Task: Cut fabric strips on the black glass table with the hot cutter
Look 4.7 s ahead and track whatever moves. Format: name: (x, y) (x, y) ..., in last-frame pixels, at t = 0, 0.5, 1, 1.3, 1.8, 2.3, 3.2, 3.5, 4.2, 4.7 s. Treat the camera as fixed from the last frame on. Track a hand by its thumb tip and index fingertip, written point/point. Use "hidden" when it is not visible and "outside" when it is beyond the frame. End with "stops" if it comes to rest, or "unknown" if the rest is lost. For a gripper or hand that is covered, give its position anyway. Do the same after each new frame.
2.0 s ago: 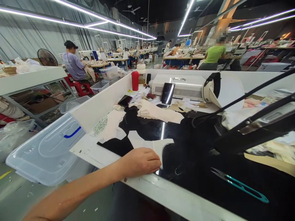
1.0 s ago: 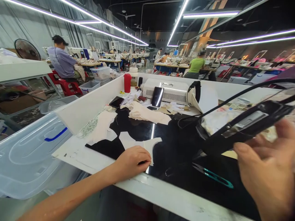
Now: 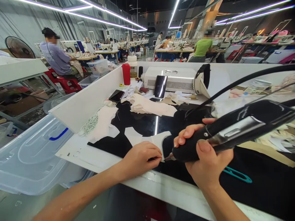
black hot cutter: (229, 131) (222, 133) (223, 132) (223, 132) (223, 132) (222, 132) (227, 129) (226, 130) (224, 130) (223, 129)
left hand: (160, 157)/(162, 162) (162, 157)/(163, 162) (163, 156)/(164, 160) (162, 156)/(162, 156) (161, 154)/(164, 158) stops
right hand: (196, 136)/(204, 123) (194, 138)/(204, 123) (191, 138)/(204, 123) (191, 138)/(203, 124) (191, 138)/(203, 124) (190, 136)/(203, 124) (195, 134)/(209, 123) (192, 134)/(205, 123) stops

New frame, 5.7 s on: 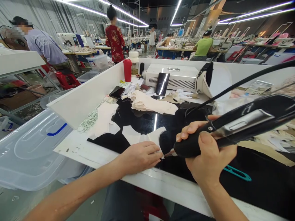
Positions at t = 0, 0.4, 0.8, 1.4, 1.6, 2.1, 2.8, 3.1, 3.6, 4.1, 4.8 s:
black hot cutter: (231, 125) (222, 125) (228, 124) (225, 129) (252, 118) (227, 113) (220, 112) (222, 112) (227, 113) (230, 111) (237, 114)
white fabric piece: (145, 139) (144, 139) (144, 138) (145, 140) (146, 147) (132, 142) stops
left hand: (161, 159)/(162, 157) (161, 159)/(162, 157) (160, 160)/(162, 157) (160, 163)/(161, 161) (156, 172)/(159, 170) (165, 150)/(162, 153) (167, 145)/(164, 151) stops
right hand: (195, 128)/(208, 119) (190, 129)/(204, 121) (193, 129)/(206, 119) (192, 131)/(204, 121) (206, 122)/(221, 114) (200, 115)/(211, 110) (193, 114)/(207, 110) (195, 115)/(207, 110) (197, 116)/(209, 111) (199, 114)/(210, 108) (204, 118)/(214, 111)

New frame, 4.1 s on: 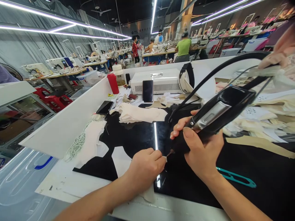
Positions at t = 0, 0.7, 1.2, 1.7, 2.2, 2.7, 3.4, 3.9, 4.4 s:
black hot cutter: (210, 118) (216, 121) (213, 122) (215, 125) (210, 125) (196, 119) (206, 118) (202, 125) (209, 123)
left hand: (163, 158)/(159, 167) (163, 159)/(161, 164) (159, 160)/(157, 166) (152, 162)/(158, 167) stops
right hand: (179, 126)/(192, 116) (185, 130)/(195, 119) (182, 131)/(194, 120) (184, 132)/(197, 120) (181, 128)/(195, 117) (170, 126)/(183, 116) (177, 126)/(191, 115) (175, 131)/(186, 121) (178, 129)/(191, 119)

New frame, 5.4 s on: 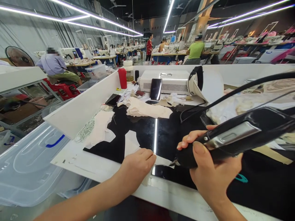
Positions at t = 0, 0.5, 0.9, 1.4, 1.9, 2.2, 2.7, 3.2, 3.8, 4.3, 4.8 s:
black hot cutter: (228, 138) (225, 138) (203, 127) (193, 123) (194, 122) (193, 119) (182, 119) (199, 119) (190, 120) (187, 120) (206, 124)
white fabric piece: (135, 148) (136, 152) (136, 152) (137, 152) (136, 151) (136, 151) (137, 151) (137, 149) (136, 148) (136, 148) (146, 158)
left hand: (146, 158)/(151, 164) (168, 189)/(161, 161) (168, 190)/(161, 161) (173, 191)/(162, 162) (165, 186)/(162, 162) (166, 187)/(162, 163) (168, 190)/(162, 162) (138, 164)/(150, 165) (150, 164)/(155, 163) (147, 164)/(155, 162) (138, 158)/(146, 157)
right hand: (190, 138)/(209, 130) (187, 138)/(205, 132) (176, 129)/(189, 126) (170, 126)/(182, 122) (169, 127)/(182, 121) (167, 123)/(180, 120) (161, 122)/(173, 120) (174, 122)/(185, 117) (166, 124)/(178, 122) (165, 124)/(176, 122) (176, 127)/(188, 119)

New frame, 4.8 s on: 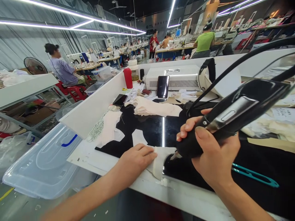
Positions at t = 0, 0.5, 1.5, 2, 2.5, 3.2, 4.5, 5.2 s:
black hot cutter: (226, 120) (250, 132) (236, 133) (236, 134) (235, 134) (221, 123) (229, 131) (230, 131)
white fabric piece: (157, 157) (159, 154) (149, 158) (150, 151) (150, 151) (150, 149) (157, 155) (160, 155)
left hand: (148, 157)/(156, 155) (156, 157)/(153, 155) (177, 176)/(176, 177) (172, 172)/(170, 166) (167, 171)/(170, 165) (167, 176)/(169, 165) (172, 178)/(173, 172) (165, 176)/(169, 166)
right hand: (190, 125)/(203, 115) (209, 136)/(222, 124) (201, 139)/(213, 126) (200, 140)/(212, 127) (198, 140)/(211, 128) (188, 128)/(202, 119) (193, 138)/(207, 126) (193, 139)/(208, 126)

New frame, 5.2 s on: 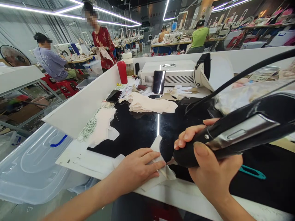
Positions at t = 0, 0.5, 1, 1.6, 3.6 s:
black hot cutter: (230, 130) (228, 132) (216, 140) (209, 132) (183, 131)
right hand: (191, 138)/(206, 125) (192, 138)/(205, 126) (190, 137)/(208, 125) (182, 131)/(202, 119) (162, 132)/(175, 121)

